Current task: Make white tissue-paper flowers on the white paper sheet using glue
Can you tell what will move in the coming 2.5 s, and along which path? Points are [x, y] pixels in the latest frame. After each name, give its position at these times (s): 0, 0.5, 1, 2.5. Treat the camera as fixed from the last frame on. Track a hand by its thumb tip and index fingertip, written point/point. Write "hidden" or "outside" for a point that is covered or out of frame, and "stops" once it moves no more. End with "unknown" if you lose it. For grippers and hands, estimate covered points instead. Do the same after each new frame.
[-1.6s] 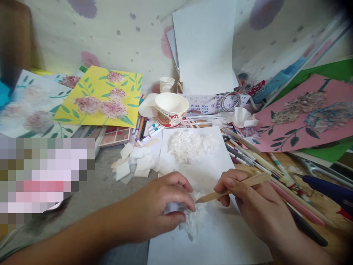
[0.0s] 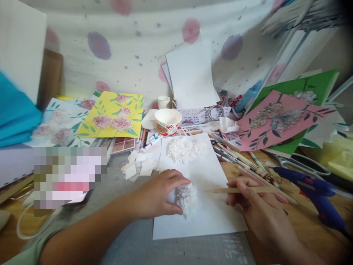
wooden craft stick: [243, 190] [258, 226] [247, 228] [224, 190]
blue hot glue gun: [311, 188] [311, 188] [311, 188] [255, 224]
left hand: [182, 212]/[192, 186] [161, 172]/[167, 175] outside/[166, 209] [183, 215]/[194, 207]
right hand: [238, 181]/[229, 186] [246, 222]/[234, 215] [242, 230]/[225, 212] [253, 219]/[243, 215]

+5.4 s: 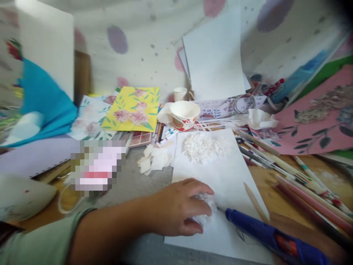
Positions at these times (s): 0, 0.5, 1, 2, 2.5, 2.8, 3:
left hand: [204, 237]/[210, 220] [203, 236]/[209, 217] [200, 229]/[210, 217] [193, 223]/[208, 217] [195, 224]/[209, 217] [195, 203]/[205, 194] [182, 169]/[186, 163]

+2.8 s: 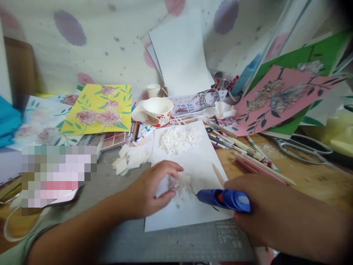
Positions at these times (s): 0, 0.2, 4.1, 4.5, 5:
left hand: [171, 189]/[178, 179] [157, 162]/[160, 155] [128, 151]/[137, 149] [140, 174]/[147, 167] [130, 177]/[134, 178]

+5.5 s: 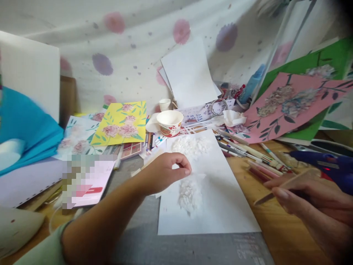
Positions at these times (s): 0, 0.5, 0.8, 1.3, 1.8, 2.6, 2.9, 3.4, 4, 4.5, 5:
wooden craft stick: [287, 185] [238, 169] [232, 172] [230, 173] [228, 173] [230, 178] [229, 174] [244, 170] [250, 174] stops
small white tissue square: [195, 177] [205, 184] [207, 184] [207, 186] [204, 187] [201, 188] [201, 188] hidden hidden hidden hidden
left hand: [188, 171]/[188, 176] [200, 180]/[201, 186] [200, 179]/[199, 185] [197, 188]/[204, 190] [198, 185]/[200, 188] [196, 184]/[199, 188] [178, 165]/[181, 167] [155, 178]/[161, 177] [159, 162]/[159, 164] [164, 174]/[169, 173] [166, 166]/[168, 168]
right hand: [272, 194]/[273, 197] [232, 164]/[233, 170] [226, 171]/[232, 181] [225, 169]/[227, 176] [221, 172]/[223, 180] [224, 173]/[227, 180] [223, 172]/[225, 182] [241, 170]/[242, 172] [244, 174]/[245, 173] [243, 176]/[245, 177] [245, 174]/[246, 179]

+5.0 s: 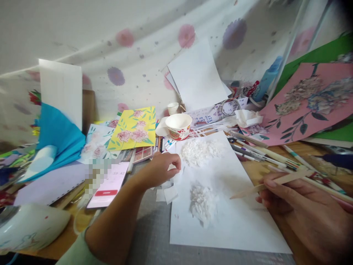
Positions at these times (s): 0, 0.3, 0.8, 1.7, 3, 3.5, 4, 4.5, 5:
wooden craft stick: [271, 183] [270, 184] [275, 180] [249, 191] [269, 187] [283, 210] [265, 233] [235, 244] [228, 243]
small white tissue square: [176, 169] [177, 171] [216, 194] [216, 201] hidden hidden hidden hidden hidden
small white tissue square: hidden hidden hidden hidden [175, 174] [216, 212] [215, 221] [212, 218] [211, 216]
left hand: [176, 170]/[178, 172] [177, 172]/[177, 177] [218, 196]/[219, 198] [213, 199]/[215, 201] [178, 171]/[176, 174] [215, 216]/[214, 216] [213, 217]/[210, 214] [208, 219]/[219, 216] [207, 219]/[212, 224]
right hand: [265, 182]/[267, 187] [265, 182]/[266, 188] [268, 178]/[267, 187] [240, 190]/[243, 205] [264, 185]/[264, 186] [273, 205]/[275, 215] [257, 231]/[250, 238] outside/[238, 264] outside/[229, 263]

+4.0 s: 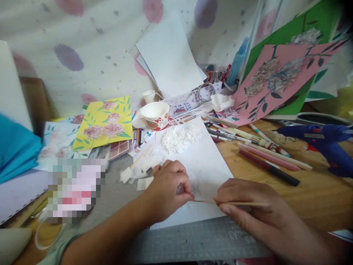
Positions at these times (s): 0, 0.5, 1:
wooden craft stick: [229, 202] [205, 218] [202, 218]
left hand: [191, 198]/[187, 196] [186, 201]/[196, 196] [185, 201]/[189, 205]
right hand: [223, 203]/[216, 210] [223, 232]/[208, 234] [211, 238]/[202, 234]

